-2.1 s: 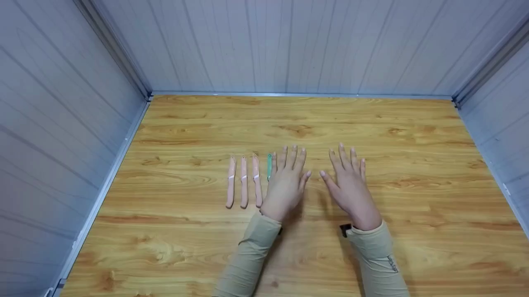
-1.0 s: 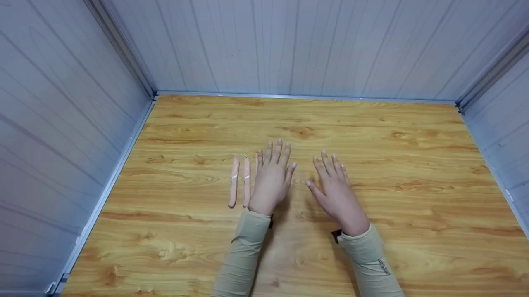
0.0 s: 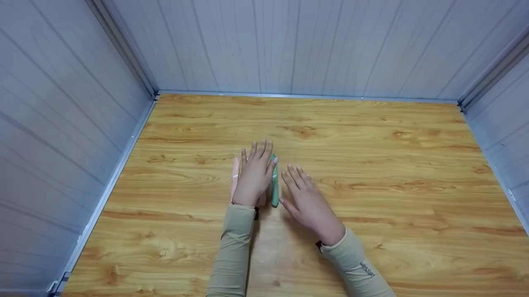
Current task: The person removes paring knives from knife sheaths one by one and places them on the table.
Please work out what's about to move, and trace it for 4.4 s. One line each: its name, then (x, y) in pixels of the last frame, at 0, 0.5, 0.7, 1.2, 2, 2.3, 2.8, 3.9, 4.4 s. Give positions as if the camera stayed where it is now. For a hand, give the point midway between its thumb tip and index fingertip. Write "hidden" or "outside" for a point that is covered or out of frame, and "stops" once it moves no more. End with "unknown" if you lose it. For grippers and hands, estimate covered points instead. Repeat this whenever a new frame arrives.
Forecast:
green-handled paring knife: (275, 189) (275, 189) (275, 189) (275, 189) (275, 189) (275, 186) (275, 184) (281, 180) (286, 176)
left hand: (272, 149) (275, 156) (276, 157) (275, 160) (275, 165) (274, 166) (274, 169) (277, 168) (282, 165)
right hand: (280, 185) (275, 190) (275, 191) (271, 195) (270, 196) (269, 194) (267, 192) (274, 189) (282, 187)

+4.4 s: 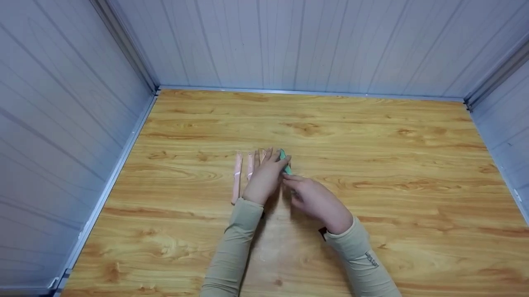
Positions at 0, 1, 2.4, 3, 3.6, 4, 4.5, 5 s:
green-handled paring knife: (289, 174) (300, 167) (316, 165) (323, 163) (325, 162) (329, 164) stops
green knife sheath: (284, 158) (290, 151) (298, 159) (304, 160) (312, 160) (316, 163) stops
left hand: (285, 163) (293, 155) (300, 154) (307, 150) (311, 148) (315, 151) (322, 159) (322, 162)
right hand: (285, 186) (294, 180) (323, 175) (333, 170) (332, 165) stops

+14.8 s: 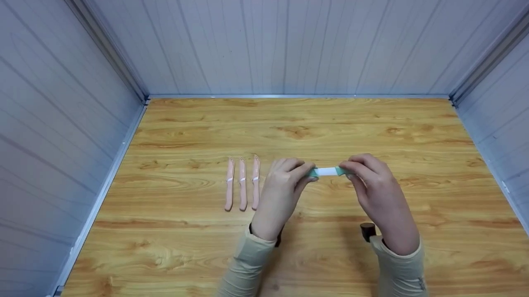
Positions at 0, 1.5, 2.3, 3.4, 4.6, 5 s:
green-handled paring knife: (340, 171) (357, 163) (343, 166) (327, 171) (315, 175) (309, 181)
green knife sheath: (312, 173) (297, 167) (293, 167) (297, 167) (289, 176) (286, 179)
left hand: (314, 171) (301, 164) (295, 164) (293, 162) (284, 171) (281, 174)
right hand: (340, 170) (357, 164) (338, 165) (318, 171) (307, 173) (302, 178)

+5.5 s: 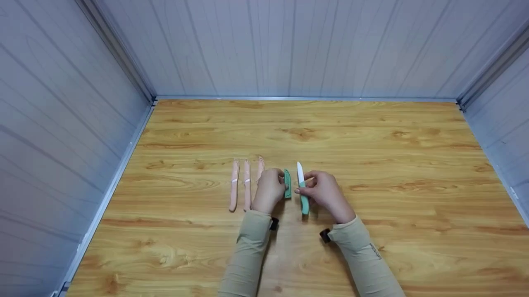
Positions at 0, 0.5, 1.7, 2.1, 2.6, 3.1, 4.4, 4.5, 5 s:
left hand: (281, 179) (280, 180) (283, 181) (282, 180) (281, 181) (282, 180) (272, 157) (270, 159) (265, 168)
right hand: (296, 184) (293, 181) (294, 180) (294, 180) (294, 181) (294, 180) (283, 180) (281, 181) (272, 188)

